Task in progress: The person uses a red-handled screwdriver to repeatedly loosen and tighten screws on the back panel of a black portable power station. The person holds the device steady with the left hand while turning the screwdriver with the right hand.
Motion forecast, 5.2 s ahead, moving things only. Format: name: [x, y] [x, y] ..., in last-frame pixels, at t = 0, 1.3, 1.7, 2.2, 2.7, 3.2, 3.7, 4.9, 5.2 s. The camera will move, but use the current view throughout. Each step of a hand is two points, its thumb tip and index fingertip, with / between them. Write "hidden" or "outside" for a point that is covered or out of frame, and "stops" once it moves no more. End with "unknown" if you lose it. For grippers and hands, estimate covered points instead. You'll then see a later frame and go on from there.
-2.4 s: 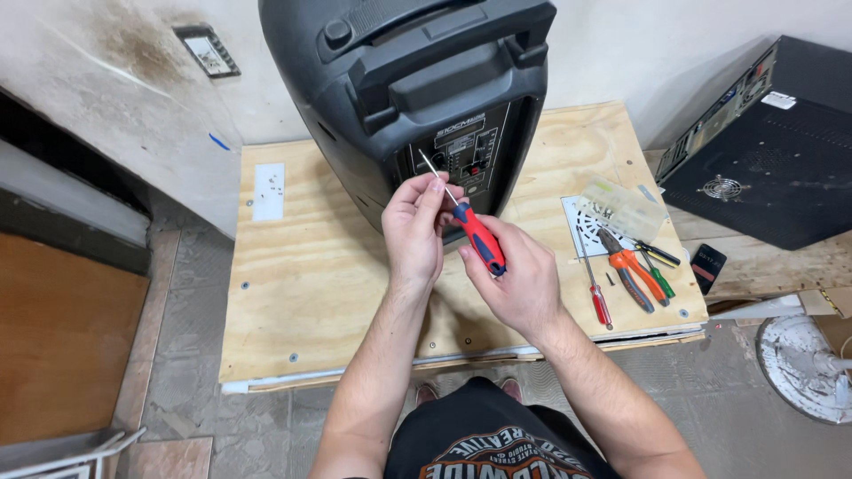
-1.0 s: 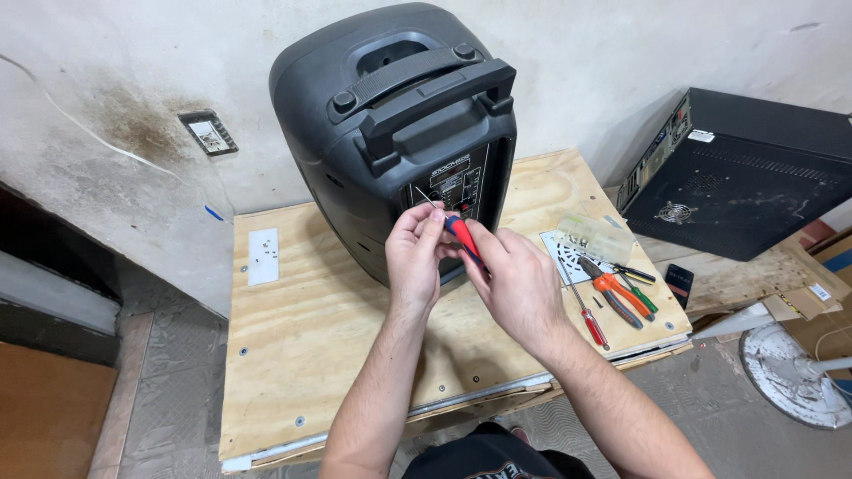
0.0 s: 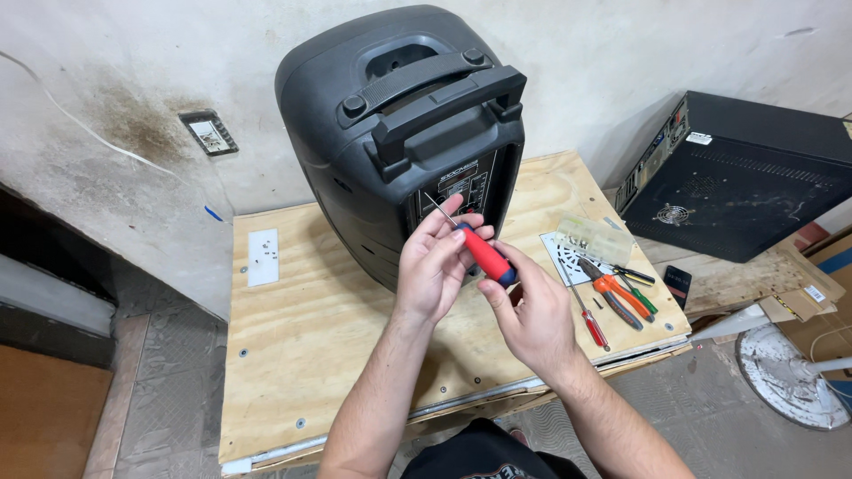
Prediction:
red and blue screwdriver: [475, 247] [484, 246] [482, 248] [480, 247] [483, 245] [488, 243] [487, 235] [607, 263] [632, 306]
small dark screw: [425, 193] [425, 193] [425, 193] [425, 193] [425, 193] [425, 193] [425, 193] [541, 249] [539, 248]
left hand: [462, 235]/[460, 199] [473, 239]/[474, 210] [468, 236]/[469, 213] [466, 235]/[468, 213] [471, 239]/[468, 208] [466, 237]/[465, 211] [420, 195]/[431, 194] [534, 254]/[526, 252] [557, 276]/[551, 271]
right hand: [483, 277]/[497, 240] [501, 280]/[519, 246] [488, 281]/[519, 242] [485, 285]/[510, 244] [493, 269]/[502, 236] [498, 265]/[508, 239] [504, 250]/[504, 239] [623, 278]/[630, 265] [636, 318]/[644, 311]

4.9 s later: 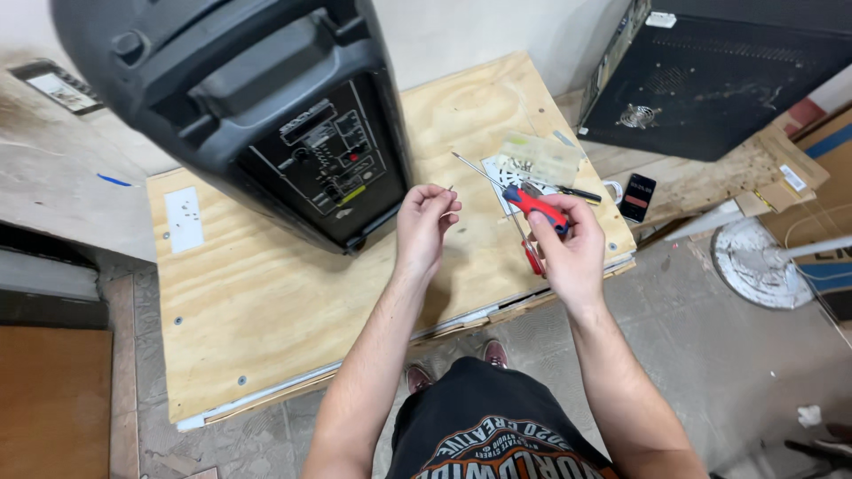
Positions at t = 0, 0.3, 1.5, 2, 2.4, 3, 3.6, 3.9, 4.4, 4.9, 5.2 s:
red and blue screwdriver: [519, 200] [564, 236] [505, 213] [429, 221] [427, 219] [427, 219] [425, 216] stops
left hand: [450, 193]/[443, 191] [496, 206]/[492, 200] [438, 176]/[454, 174] [402, 196]/[406, 191] [403, 190]/[407, 187] [402, 188]/[407, 186] [403, 187]/[406, 185] [400, 186]/[400, 189] [376, 105]/[361, 98] outside/[266, 22] outside/[261, 18]
right hand: [536, 215]/[545, 199] [568, 248]/[578, 239] [515, 222]/[519, 211] [434, 229]/[431, 223] [431, 224]/[429, 219] [432, 220]/[426, 220] [425, 222]/[426, 217] [427, 214]/[426, 216] [419, 201]/[420, 217] [422, 213]/[427, 219] [419, 220]/[423, 208]

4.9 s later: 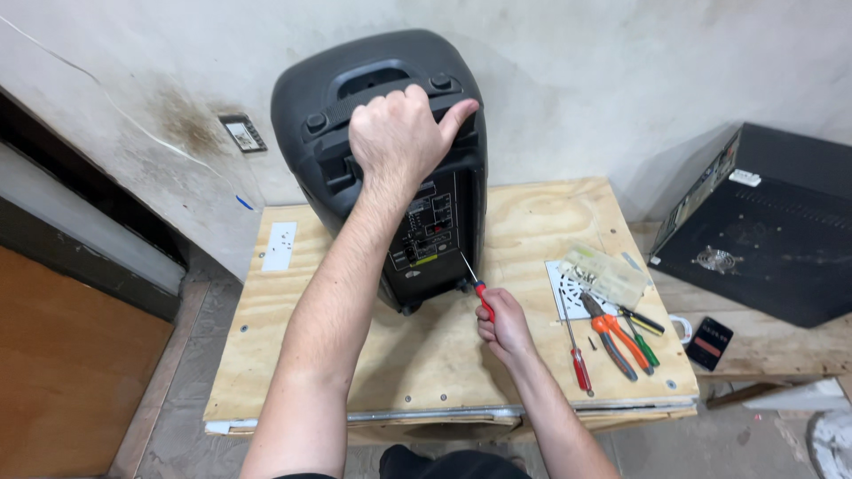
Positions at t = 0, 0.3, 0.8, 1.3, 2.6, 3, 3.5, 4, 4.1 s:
right hand: [484, 292]/[487, 299] [480, 297]/[486, 287] [482, 302]/[490, 283] [484, 298]/[500, 284] [485, 295]/[497, 281] [483, 295]/[495, 284] [495, 295]/[492, 283] [488, 299]/[488, 286] [487, 298]/[495, 285]

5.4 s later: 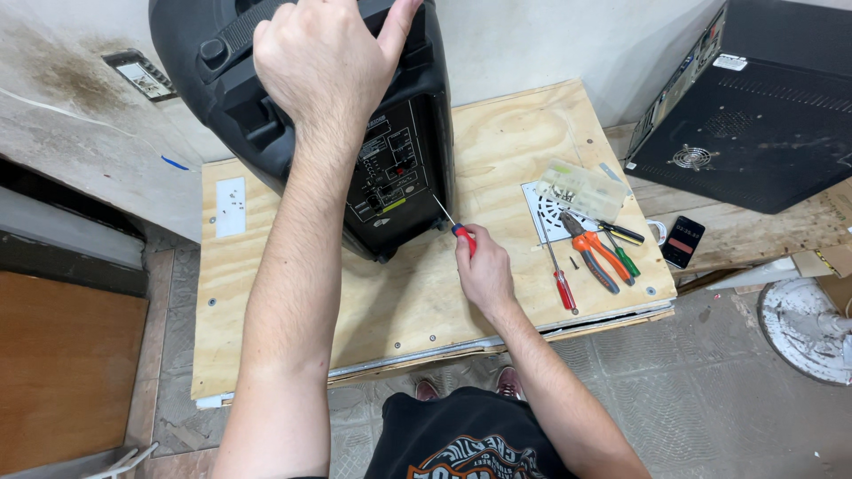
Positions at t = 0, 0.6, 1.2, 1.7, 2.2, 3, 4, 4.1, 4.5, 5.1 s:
red and blue screwdriver: [461, 232] [461, 235] [463, 234] [461, 233] [463, 237] [402, 258] [402, 264] [401, 264] stops
black portable power station: [324, 116] [323, 120] [322, 119] [322, 117] [321, 119] [305, 128] [297, 132] stops
left hand: outside/[342, 33] outside/[344, 39] outside/[345, 39] outside/[346, 39] outside/[348, 38] [361, 37]/[288, 57] [354, 30]/[294, 62] [356, 33]/[295, 62] [357, 30]/[293, 64] [356, 33]/[298, 70]
right hand: [463, 237]/[464, 230] [461, 243]/[462, 226] [466, 237]/[466, 231] [461, 243]/[462, 229] [459, 245]/[467, 231] [402, 266]/[405, 254] [400, 272]/[403, 260] [399, 271]/[403, 259] [400, 267]/[401, 261] [395, 270]/[401, 247]

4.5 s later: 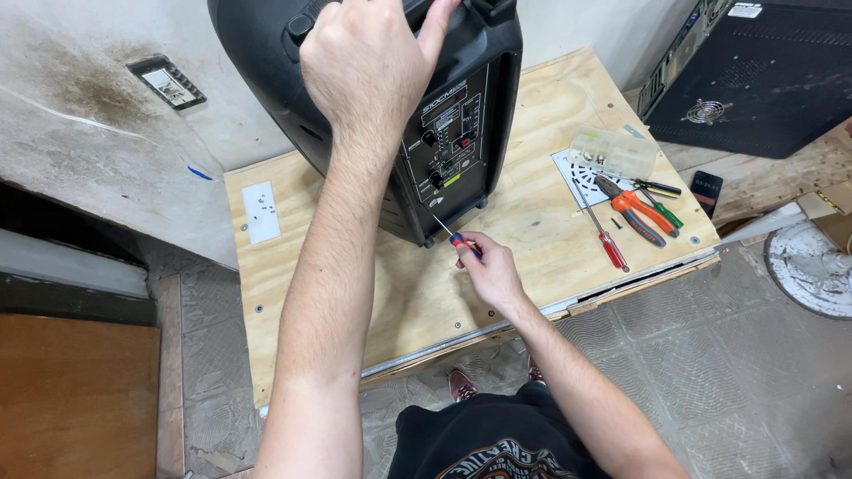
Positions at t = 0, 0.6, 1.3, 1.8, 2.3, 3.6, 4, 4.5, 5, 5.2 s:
left hand: outside/[388, 34] outside/[387, 42] [442, 1]/[389, 42] [438, 5]/[386, 43] stops
right hand: [460, 245]/[456, 241] [457, 248]/[459, 225] [462, 256]/[463, 229] [475, 249]/[470, 244] [476, 249]/[474, 238] [484, 243]/[478, 228] [481, 248]/[477, 236] [471, 259]/[471, 240] [470, 245]/[470, 242] [462, 252]/[468, 237]

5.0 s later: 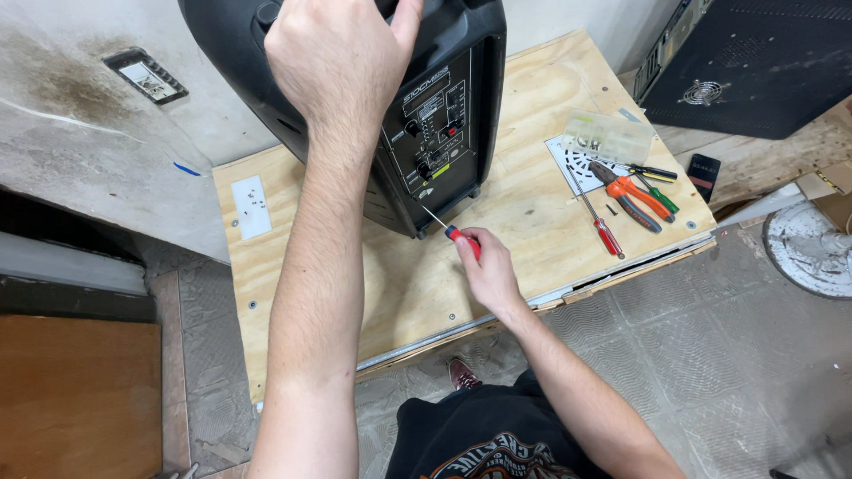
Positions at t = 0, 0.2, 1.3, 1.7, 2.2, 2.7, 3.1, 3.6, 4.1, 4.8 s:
red and blue screwdriver: [455, 234] [453, 233] [452, 240] [447, 244] [499, 206] [519, 177] [512, 171] stops
black portable power station: [363, 101] [363, 103] [363, 105] [364, 101] [369, 86] [381, 68] [382, 64] stops
left hand: outside/[358, 29] outside/[357, 31] outside/[359, 33] outside/[357, 30] outside/[349, 18] outside stops
right hand: [462, 238]/[462, 235] [454, 245]/[459, 230] [459, 245]/[460, 245] [450, 247]/[454, 244] [510, 208]/[511, 203] [523, 182]/[516, 175] [516, 177]/[509, 170] [516, 176]/[508, 170] [517, 178]/[524, 155] [522, 183]/[519, 172]

